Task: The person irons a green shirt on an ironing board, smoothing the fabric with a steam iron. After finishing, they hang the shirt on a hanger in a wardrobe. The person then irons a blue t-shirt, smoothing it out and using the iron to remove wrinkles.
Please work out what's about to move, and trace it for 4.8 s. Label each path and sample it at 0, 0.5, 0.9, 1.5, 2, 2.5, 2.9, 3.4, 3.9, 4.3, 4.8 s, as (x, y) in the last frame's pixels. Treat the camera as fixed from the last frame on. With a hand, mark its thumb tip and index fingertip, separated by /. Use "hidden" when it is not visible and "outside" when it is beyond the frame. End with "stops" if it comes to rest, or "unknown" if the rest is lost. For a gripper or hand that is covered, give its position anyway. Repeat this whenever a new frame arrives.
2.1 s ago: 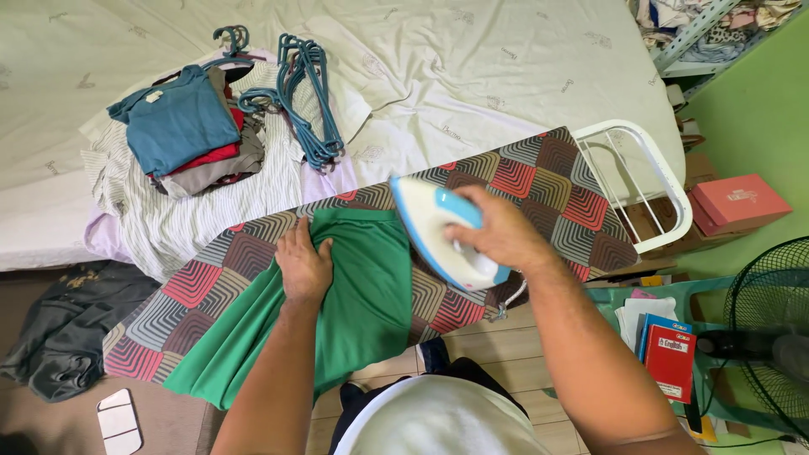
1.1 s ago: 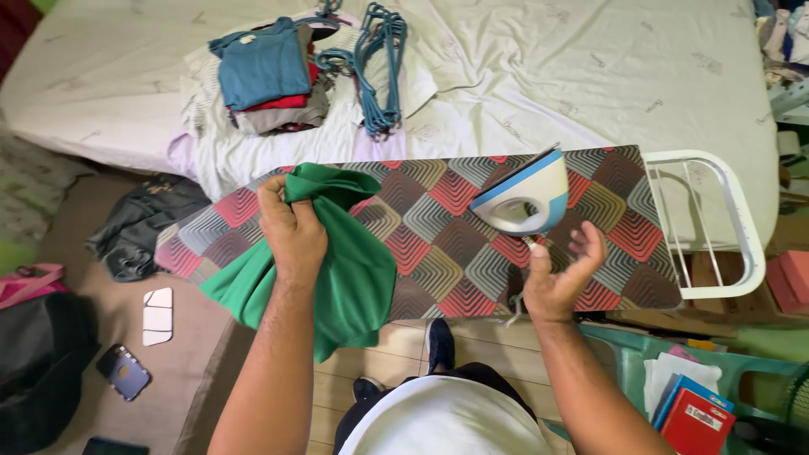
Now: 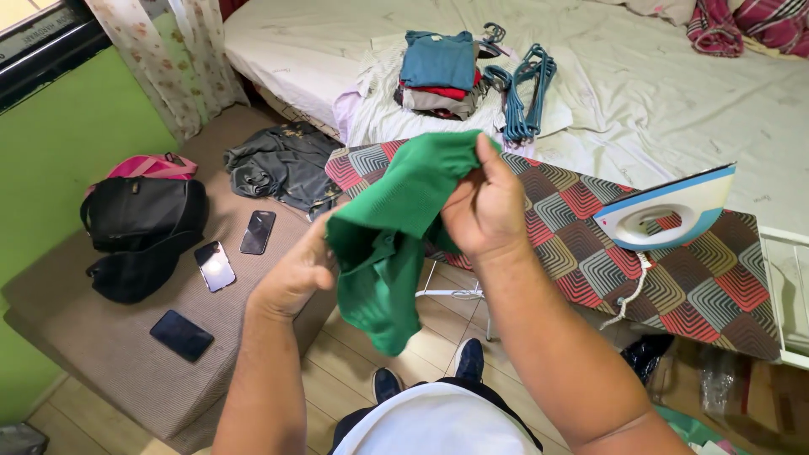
green shirt: (398, 227) (466, 211) (455, 240) (457, 232) (459, 258) (422, 265) (413, 245) (423, 257) (441, 231) (407, 211) (410, 121)
left hand: (329, 281)/(355, 210) (421, 229)/(417, 200) (409, 190)/(413, 186) (413, 245)/(415, 208) (401, 190)/(410, 175) (459, 211)/(474, 203) (452, 205)/(463, 183) (422, 222)/(424, 217) (409, 188)/(415, 186) (371, 150)/(368, 146) (473, 42)/(475, 31)
right hand: (485, 136)/(447, 139) (571, 158)/(542, 151) (551, 208)/(556, 225) (506, 194)/(500, 181) (534, 249)/(520, 230) (478, 210)/(491, 166) (463, 223)/(473, 200) (493, 213)/(495, 206) (512, 224)/(536, 225) (461, 189)/(473, 186) (511, 153)/(516, 158)

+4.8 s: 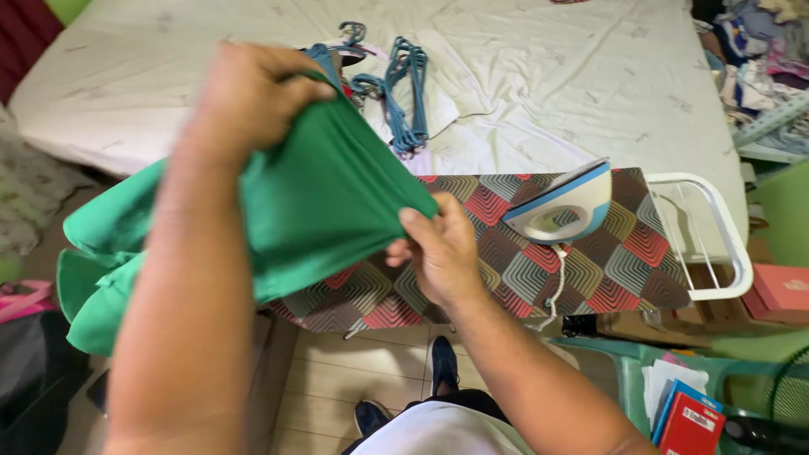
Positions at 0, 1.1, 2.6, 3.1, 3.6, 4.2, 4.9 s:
green shirt: (278, 215) (311, 259) (320, 263) (328, 264) (325, 261) (314, 265) (314, 265)
left hand: (320, 95)/(317, 79) (429, 214)/(424, 206) (435, 299)/(415, 263) (416, 327)/(419, 323) (431, 261)/(430, 255) (427, 264)/(421, 237) (454, 278)/(418, 230)
right hand: (411, 212)/(419, 210) (448, 260)/(451, 253) (422, 236)/(410, 221) (408, 241)/(412, 207) (408, 258)/(414, 208) (437, 275)/(447, 217) (539, 231)/(563, 223)

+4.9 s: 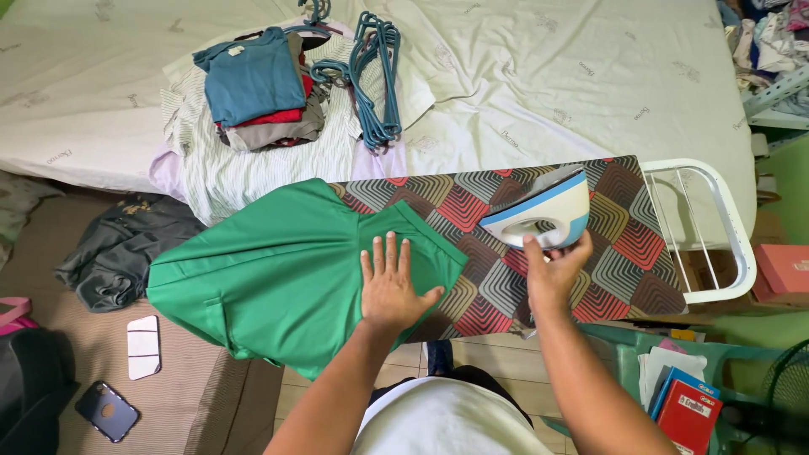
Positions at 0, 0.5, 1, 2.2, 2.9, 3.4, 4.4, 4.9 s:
white and blue iron: (541, 211) (445, 289) (413, 278) (384, 287) (377, 295) (377, 295) (386, 319) (381, 285)
left hand: (441, 291)/(401, 239) (392, 246)/(375, 210) (370, 210)/(363, 195) (355, 205)/(363, 191) (351, 191)/(365, 194) (355, 201)/(364, 193) (338, 238)/(354, 205) (339, 242)/(352, 210)
right hand: (533, 239)/(560, 228) (449, 250)/(455, 225) (401, 255)/(400, 232) (383, 265)/(380, 240) (380, 270)/(378, 243) (378, 274)/(375, 247) (390, 304)/(382, 275) (382, 244)/(389, 222)

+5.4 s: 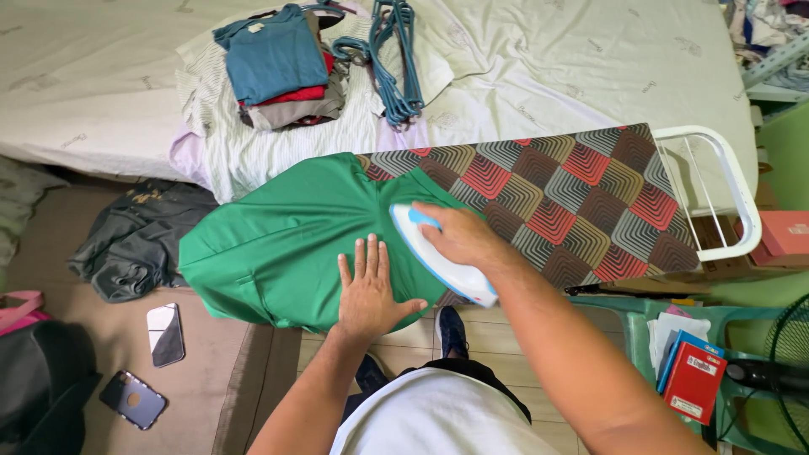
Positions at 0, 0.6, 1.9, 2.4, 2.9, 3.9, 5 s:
white and blue iron: (441, 254) (434, 263) (427, 296) (425, 267) (422, 258) (470, 260) (465, 246)
left hand: (426, 307)/(377, 244) (410, 324)/(374, 245) (407, 324)/(375, 247) (408, 321)/(375, 247) (406, 319)/(373, 247) (401, 178)/(390, 174) (393, 176)/(383, 172)
right hand: (420, 229)/(414, 204) (420, 229)/(425, 207) (410, 264)/(412, 236) (405, 238)/(406, 213) (401, 231)/(400, 206) (456, 231)/(458, 209) (449, 223)/(449, 201)

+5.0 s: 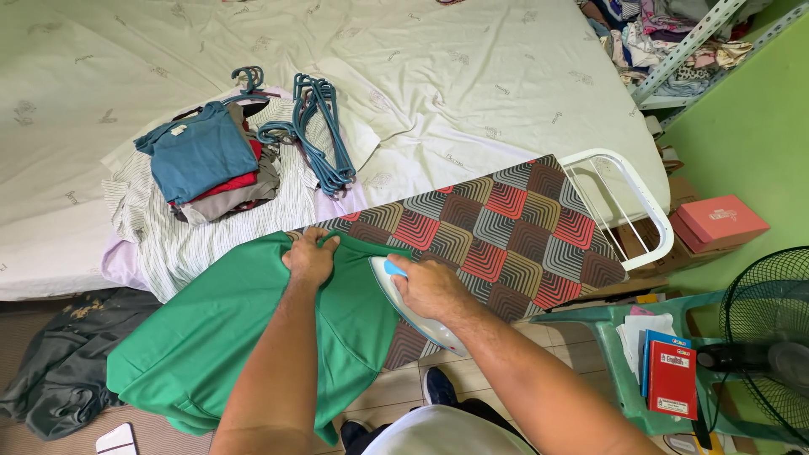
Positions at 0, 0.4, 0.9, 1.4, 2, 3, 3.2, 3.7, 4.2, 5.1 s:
white and blue iron: (415, 301) (408, 294) (409, 292) (414, 294) (412, 292) (476, 217) (482, 227) (489, 243) (513, 222) (513, 222)
green shirt: (253, 331) (251, 329) (254, 329) (250, 326) (249, 328) (248, 332) (251, 330) (258, 330) (262, 328) (258, 349)
left hand: (338, 239)/(328, 236) (336, 238)/(328, 236) (336, 237)/(328, 235) (334, 238)/(324, 234) (333, 232)/(322, 231) (333, 243)/(314, 234) (337, 258)/(317, 228) (344, 257)/(327, 258) (397, 307)/(372, 286) (256, 325)/(246, 313)
right hand: (394, 282)/(391, 258) (384, 276)/(379, 254) (389, 272)/(384, 251) (394, 277)/(386, 254) (391, 274)/(386, 251) (480, 228)/(504, 196) (490, 242)/(513, 222) (491, 257)/(516, 241) (489, 297)/(510, 279) (295, 280)/(288, 290)

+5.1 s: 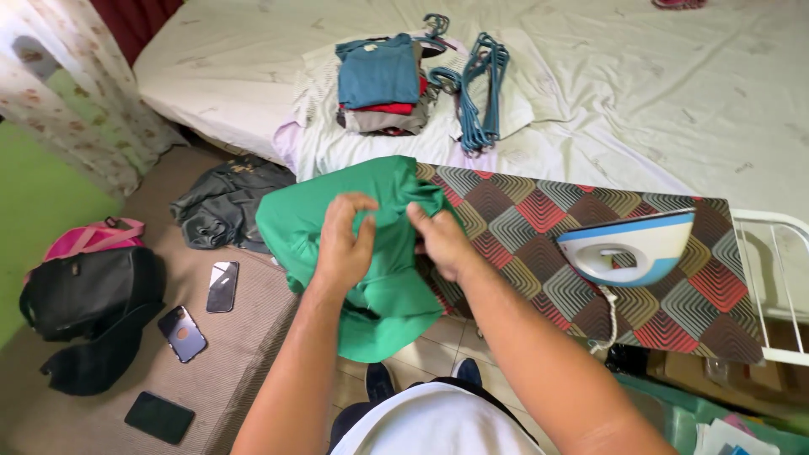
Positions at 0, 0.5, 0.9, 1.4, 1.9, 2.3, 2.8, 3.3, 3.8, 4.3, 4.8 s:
green shirt: (354, 250) (349, 235) (359, 208) (374, 180) (374, 196) (375, 196) (360, 175) (260, 192) (170, 293) (30, 416) outside
blue plastic hanger: hidden hidden hidden (480, 80) (480, 79) (452, 80) (390, 90) (315, 71) (115, 220) outside outside
left hand: (371, 222)/(370, 207) (380, 259)/(392, 225) (404, 134)/(413, 131) (422, 100)/(426, 92) (421, 120)/(414, 126) (323, 75)/(329, 78) (355, 97)/(346, 60) (108, 86)/outside outside outside outside
right hand: (411, 207)/(400, 214) (421, 172)/(410, 187) (471, 146)/(462, 160) (479, 136)/(491, 127) (489, 113)/(497, 111) (529, 128)/(517, 142) (462, 155)/(448, 169) (469, 145)/(443, 155) (304, 226)/(305, 207) (171, 121)/(167, 144) (46, 330)/outside

